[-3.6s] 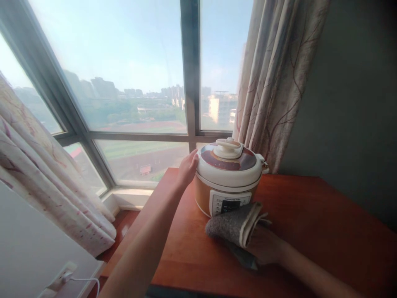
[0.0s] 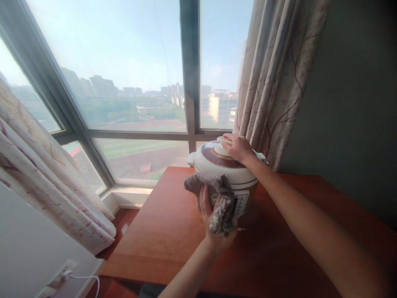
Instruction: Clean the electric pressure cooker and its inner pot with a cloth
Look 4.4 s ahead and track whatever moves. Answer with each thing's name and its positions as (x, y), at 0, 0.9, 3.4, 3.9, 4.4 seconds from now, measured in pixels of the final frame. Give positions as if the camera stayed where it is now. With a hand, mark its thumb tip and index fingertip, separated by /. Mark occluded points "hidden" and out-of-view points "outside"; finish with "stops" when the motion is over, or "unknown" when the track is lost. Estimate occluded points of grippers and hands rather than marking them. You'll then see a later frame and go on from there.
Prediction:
grey cloth: (213, 197) (211, 182) (191, 191) (188, 174) (203, 197)
left hand: (234, 218)/(220, 194) (229, 206)/(223, 183) (199, 190)/(197, 186) (193, 164)/(197, 168) (218, 204)/(208, 192)

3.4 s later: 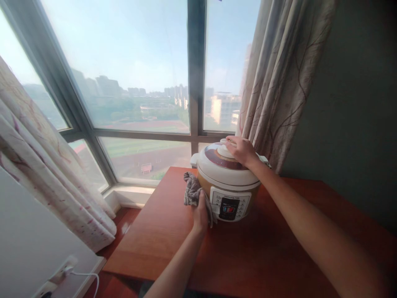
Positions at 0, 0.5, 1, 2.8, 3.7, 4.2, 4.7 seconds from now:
grey cloth: (194, 191) (191, 174) (206, 197) hidden (190, 163) (190, 181) (217, 210)
left hand: (202, 190)/(200, 186) (196, 164)/(200, 168) (221, 204)/(211, 192) unknown

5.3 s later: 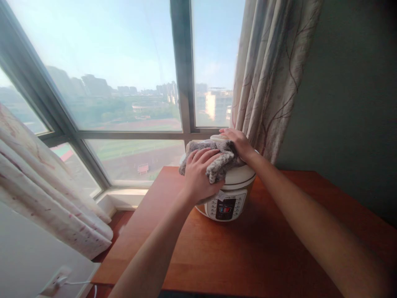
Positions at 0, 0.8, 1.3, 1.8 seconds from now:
grey cloth: (211, 156) (183, 152) (178, 160) (178, 160)
white and brown cooker lid: (228, 159) (228, 159) (219, 158) (220, 156)
left hand: (222, 178)/(225, 155) (190, 147)/(190, 145) (188, 153)/(186, 152) (190, 155)/(189, 153)
right hand: (226, 129)/(218, 133) (222, 131)/(218, 132) (212, 138)/(214, 131) (212, 142)/(213, 137)

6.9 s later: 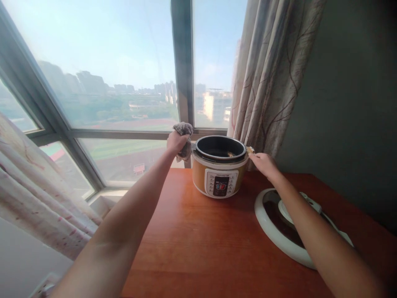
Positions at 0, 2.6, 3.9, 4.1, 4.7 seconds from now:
grey cloth: (184, 138) hidden hidden (178, 213) (177, 209)
black inner pot: (220, 149) (236, 190) (225, 241) (225, 237) (221, 233)
right hand: (250, 151)/(250, 159) (280, 185)/(273, 164) (261, 232)/(255, 218) (259, 227)/(253, 214) (254, 224)/(247, 213)

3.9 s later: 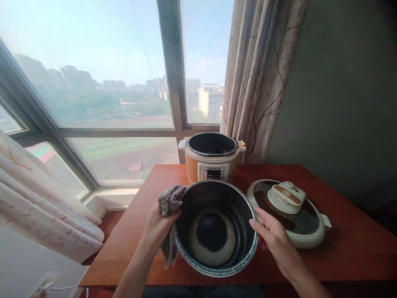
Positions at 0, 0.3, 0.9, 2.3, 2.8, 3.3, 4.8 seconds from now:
grey cloth: hidden (171, 206) (170, 202) hidden (204, 192) (208, 186) (213, 259)
black inner pot: (215, 228) (216, 225) (211, 221) (210, 219) (211, 231) (211, 231) (208, 212)
right hand: (248, 218)/(245, 207) (246, 214)/(243, 203) (242, 212)/(237, 203) (240, 210)/(239, 200) (235, 179)/(231, 169) (224, 164)/(221, 161) (225, 284)/(213, 247)

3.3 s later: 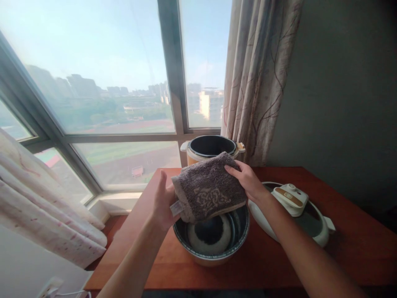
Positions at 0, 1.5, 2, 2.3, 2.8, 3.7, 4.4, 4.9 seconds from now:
grey cloth: (210, 190) (215, 262) (210, 255) (226, 251) (225, 253) (223, 249) (221, 243) (225, 244)
black inner pot: (211, 231) (210, 215) (211, 218) (209, 220) (216, 216) (217, 217) (213, 214) (213, 213)
left hand: (178, 174)/(198, 176) (184, 225)/(199, 224) (183, 228)/(198, 227) (183, 223)/(196, 228) (195, 248)/(208, 234) (185, 215)/(194, 220) (185, 205)/(187, 214) (194, 239)/(194, 246)
right hand: (224, 167)/(222, 165) (228, 287)/(215, 249) (204, 282)/(207, 257) (238, 274)/(225, 247) (227, 274)/(228, 256) (218, 266)/(223, 249) (218, 265)/(221, 242) (224, 262)/(229, 249)

